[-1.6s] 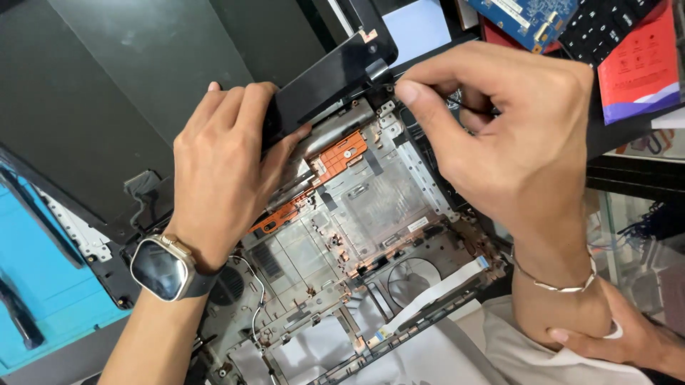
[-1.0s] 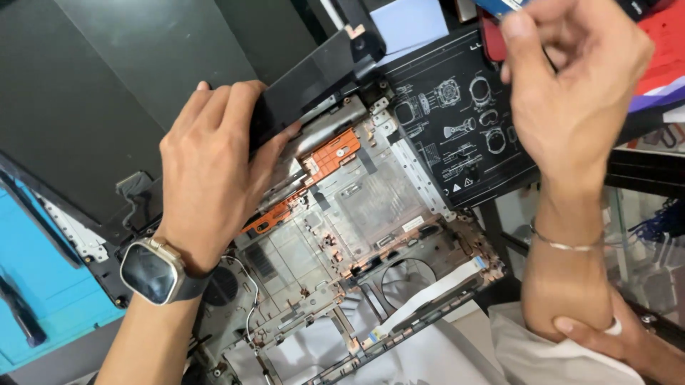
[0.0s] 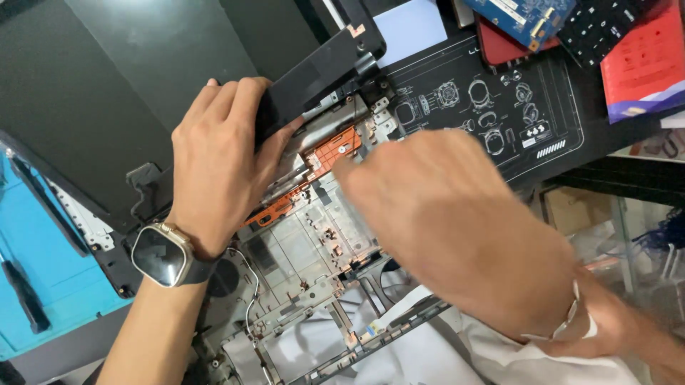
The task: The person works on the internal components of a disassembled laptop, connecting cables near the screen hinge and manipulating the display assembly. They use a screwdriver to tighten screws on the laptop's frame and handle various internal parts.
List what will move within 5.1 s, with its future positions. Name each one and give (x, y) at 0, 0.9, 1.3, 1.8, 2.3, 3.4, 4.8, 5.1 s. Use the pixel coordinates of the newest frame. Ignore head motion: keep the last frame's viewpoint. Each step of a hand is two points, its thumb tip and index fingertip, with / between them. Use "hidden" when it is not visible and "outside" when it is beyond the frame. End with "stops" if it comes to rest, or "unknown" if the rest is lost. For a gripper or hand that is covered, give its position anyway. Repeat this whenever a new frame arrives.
Acer laptop display assembly: (155, 86) (151, 85) (161, 79) (190, 74) (168, 87) (155, 89) (170, 66) (179, 66)
thin black antenna cable: (354, 130) (466, 76) (454, 47) (506, 63) (359, 200) (404, 206) (402, 211) (409, 211)
left hand: (292, 123)/(266, 91) (289, 127)/(267, 90) (292, 123)/(267, 89) (299, 120)/(269, 95) (299, 124)/(271, 97) (290, 122)/(265, 95) (323, 107)/(315, 61) (313, 110)/(323, 76)
right hand: (380, 190)/(362, 163) (525, 75)/(538, 78) (534, 21)/(539, 35) (625, 110)/(625, 96) (402, 303)/(382, 281) (394, 121)/(408, 130) (381, 138)/(395, 146) (391, 146)/(405, 155)

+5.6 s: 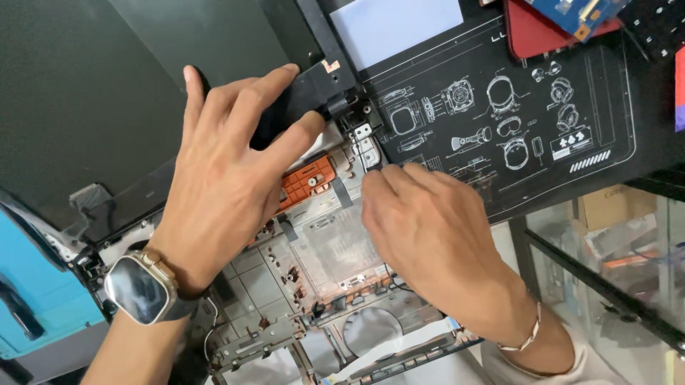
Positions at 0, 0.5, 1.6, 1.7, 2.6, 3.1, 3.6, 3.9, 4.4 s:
Acer laptop display assembly: (128, 94) (127, 103) (122, 73) (125, 64) (130, 62) (130, 61) (123, 79) (123, 79) (132, 97)
thin black antenna cable: (392, 276) (390, 279) (398, 267) (402, 265) (406, 267) (406, 267) (397, 269) (392, 267) (350, 275)
left hand: (271, 159)/(313, 119) (292, 140)/(296, 77) (355, 140)/(374, 74) (357, 143)/(379, 65) (350, 136)/(385, 56) (353, 141)/(380, 62) (357, 188)/(369, 148) (357, 205)/(363, 171) (342, 216)/(357, 170)
right hand: (370, 200)/(385, 205) (364, 206)/(379, 209) (375, 199)/(389, 200) (377, 197)/(389, 199) (379, 196)/(391, 200) (382, 203)/(395, 205) (379, 209)/(394, 210) (379, 219)/(391, 208) (361, 62)/(375, 58)

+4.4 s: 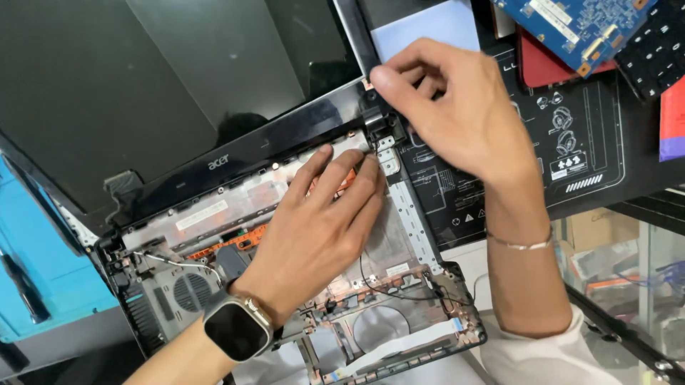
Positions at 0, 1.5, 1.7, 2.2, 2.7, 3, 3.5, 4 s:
Acer laptop display assembly: (166, 91) (165, 92) (163, 91) (164, 95) (168, 101) (165, 104) stops
thin black antenna cable: (363, 269) (359, 269) (358, 270) (359, 270) (364, 269) (361, 272) (353, 281) (332, 290)
right hand: (387, 75)/(397, 72) (365, 67)/(379, 53) (365, 66)/(377, 52) (368, 72)/(376, 63) (373, 68)/(382, 68) (371, 73)/(384, 67) (370, 69)/(377, 65) (368, 69)/(372, 66)

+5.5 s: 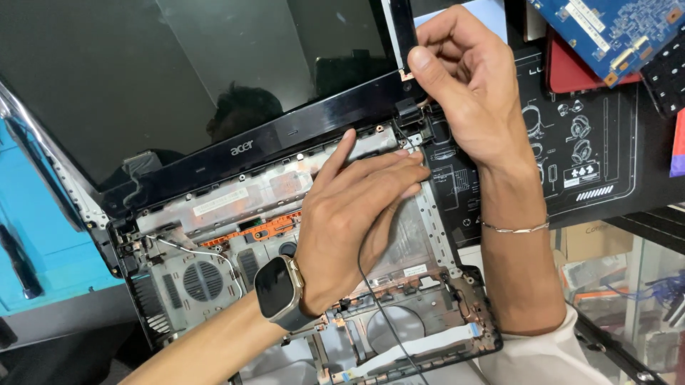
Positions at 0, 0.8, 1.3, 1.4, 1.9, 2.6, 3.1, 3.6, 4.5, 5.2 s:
Acer laptop display assembly: (190, 81) (191, 84) (192, 84) (191, 85) (193, 81) (191, 86) (192, 87) (192, 83) (202, 72) (214, 61)
thin black antenna cable: (364, 278) (380, 255) (419, 246) (420, 246) (446, 254) stops
left hand: (405, 195)/(423, 172) (417, 186)/(430, 175) (401, 200)/(417, 188) (402, 197)/(416, 188) (410, 197)/(396, 133) (403, 182)/(391, 123) (380, 183)/(388, 123) (392, 176)/(388, 122) (365, 163)/(369, 137) (378, 180)/(396, 135)
right hand: (411, 56)/(419, 61) (412, 54)/(414, 57) (416, 49)/(416, 54) (418, 48)/(416, 54) (416, 49)/(416, 53) (417, 48)/(417, 52) (418, 47)/(421, 51) (425, 45)/(425, 51) (432, 60)/(440, 64) (442, 63)/(445, 61)

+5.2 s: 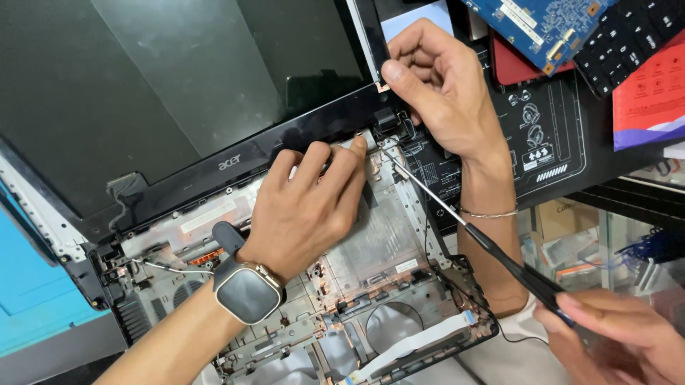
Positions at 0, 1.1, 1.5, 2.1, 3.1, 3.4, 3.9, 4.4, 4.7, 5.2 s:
thin black antenna cable: (427, 244) (427, 244) (427, 244) (427, 244) (427, 244) (429, 251) (426, 249) (422, 249) (427, 252) (437, 256)
left hand: (347, 181)/(356, 137) (346, 177)/(351, 145) (346, 178)/(351, 148) (344, 180)/(349, 150) (392, 180)/(412, 139) (396, 192)/(411, 159) (388, 187)/(398, 151) (388, 194)/(399, 158) (393, 188)/(405, 154) (391, 190)/(397, 167)
right hand: (388, 68)/(392, 66) (387, 71)/(391, 68) (387, 65)/(388, 63) (384, 52)/(383, 52) (383, 54)/(381, 54) (383, 55)/(378, 54) (380, 58)/(378, 57) (380, 60)/(377, 58) (380, 63)/(378, 60) (380, 63)/(382, 64)

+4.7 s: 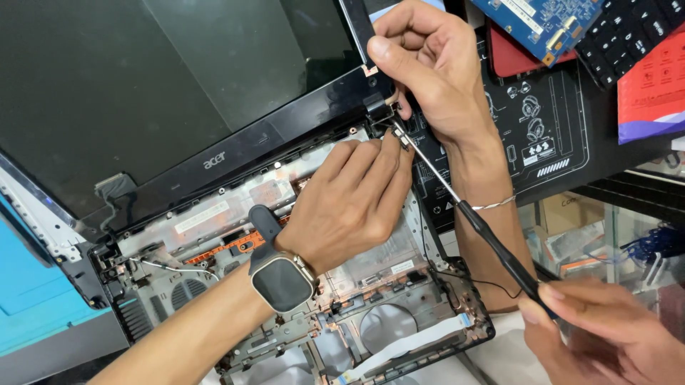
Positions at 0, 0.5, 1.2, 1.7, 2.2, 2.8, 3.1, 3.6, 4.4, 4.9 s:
Acer laptop display assembly: (164, 88) (164, 84) (167, 80) (169, 79) (169, 71) (161, 63) (157, 60) (155, 67) (138, 67) (143, 71)
thin black antenna cable: (424, 244) (435, 248) (452, 224) (385, 232) (363, 234) (341, 236) stops
left hand: (389, 179)/(401, 144) (388, 181)/(393, 157) (372, 197)/(382, 164) (364, 217)/(381, 188) (329, 248)/(353, 212) (308, 222)/(317, 204) (310, 218)/(319, 201) (319, 213)/(326, 184) (311, 212)/(316, 182) (309, 212)/(314, 181)
right hand: (375, 46)/(373, 44) (374, 47)/(376, 48) (377, 46)/(377, 48) (379, 44)/(379, 43) (386, 41)/(386, 40) (396, 34)/(395, 31) (397, 39)/(396, 42) (397, 43)/(395, 43) stops

